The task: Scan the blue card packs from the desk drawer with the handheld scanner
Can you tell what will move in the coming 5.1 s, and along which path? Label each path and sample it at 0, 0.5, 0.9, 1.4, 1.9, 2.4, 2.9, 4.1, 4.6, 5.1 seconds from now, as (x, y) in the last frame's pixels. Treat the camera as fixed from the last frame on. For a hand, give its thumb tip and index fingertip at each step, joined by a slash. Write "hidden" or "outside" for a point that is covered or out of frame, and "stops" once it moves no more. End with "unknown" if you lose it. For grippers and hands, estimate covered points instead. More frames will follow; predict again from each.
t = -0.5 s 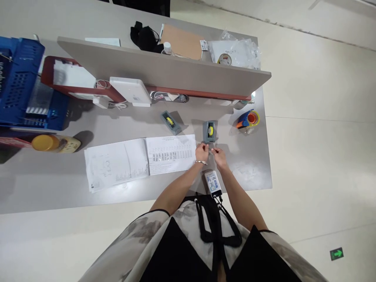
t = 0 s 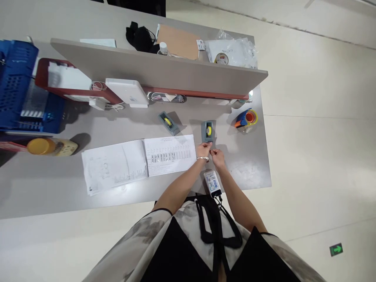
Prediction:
white power bank with cable: (212, 183) (212, 183) (212, 183) (212, 183) (212, 183) (212, 183) (212, 183) (212, 183) (212, 182) (217, 194)
strip of clear tape: (210, 150) (210, 147) (196, 157) (173, 159) (176, 159) (177, 156) (177, 158) (178, 158) hidden hidden
left hand: (209, 143)/(211, 147) (209, 143)/(210, 146) (193, 153)/(195, 154) (171, 158)/(171, 160) (173, 158)/(174, 160) (175, 152)/(175, 154) (176, 152)/(176, 154) (177, 154)/(174, 151) (176, 152)/(173, 150) (188, 172)/(190, 175)
right hand: (209, 150)/(209, 152) (209, 149)/(209, 152) (194, 160)/(194, 161) (176, 164)/(173, 162) (178, 165)/(175, 161) (180, 161)/(178, 161) (179, 162)/(179, 162) (179, 162)/(181, 163) (207, 189)/(219, 179) (211, 201)/(217, 193)

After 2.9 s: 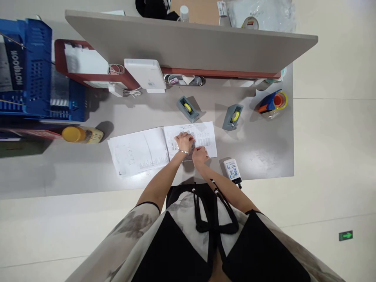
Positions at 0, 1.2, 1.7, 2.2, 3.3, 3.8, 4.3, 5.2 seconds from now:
white power bank with cable: (232, 170) (232, 170) (231, 170) (236, 181) (275, 240) (255, 235) (246, 252) (240, 254)
grey desk drawer: hidden hidden hidden hidden (246, 173) (253, 178) (261, 184) (261, 184)
left hand: (192, 139)/(193, 142) (193, 141)/(190, 138) (192, 140)/(190, 137) (205, 160)/(207, 162) (242, 181)/(244, 183) unknown
right hand: (196, 149)/(196, 150) (195, 149)/(197, 150) (223, 176)/(236, 167) (227, 187)/(233, 179) (261, 241)/(261, 238) (248, 243)/(250, 240) (240, 259)/(245, 264) (236, 265)/(236, 266)

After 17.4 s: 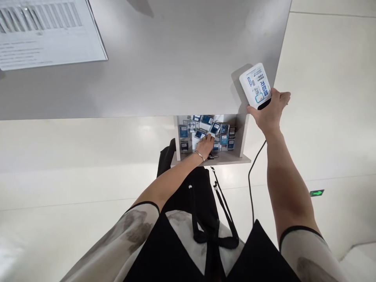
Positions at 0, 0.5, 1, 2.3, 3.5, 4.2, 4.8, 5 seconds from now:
clear case of blue cards: hidden (209, 151) (212, 150) (215, 145) (219, 144) (214, 148) stops
right hand: (244, 109)/(264, 89) (210, 160)/(211, 141) (210, 157)/(214, 140) (211, 155)/(216, 135) (216, 155)/(225, 130) (214, 154)/(216, 136) (232, 147)/(239, 132) (225, 149)/(225, 149)

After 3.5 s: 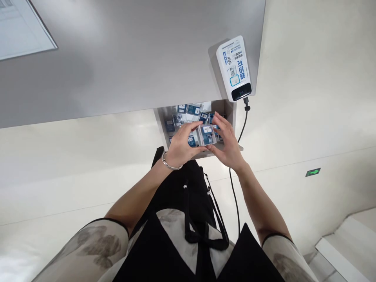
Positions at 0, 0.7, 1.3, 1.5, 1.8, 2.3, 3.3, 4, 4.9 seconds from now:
clear case of blue cards: (207, 135) (202, 139) (203, 137) (201, 136) (202, 137) (203, 136) (202, 135) (200, 136) (196, 136)
left hand: (212, 148)/(203, 124) (207, 144)/(208, 128) (208, 149)/(200, 129) (207, 147)/(197, 128) (203, 143)/(201, 132) (202, 143)/(204, 133) (200, 142)/(203, 133) (196, 142)/(201, 133) (201, 145)/(198, 129)
right hand: (205, 146)/(210, 118) (203, 145)/(203, 126) (219, 136)/(224, 119) (212, 138)/(213, 139) (207, 134)/(206, 138) (208, 132)/(208, 138) (204, 134)/(203, 137) (203, 136)/(201, 138) (216, 143)/(218, 146)

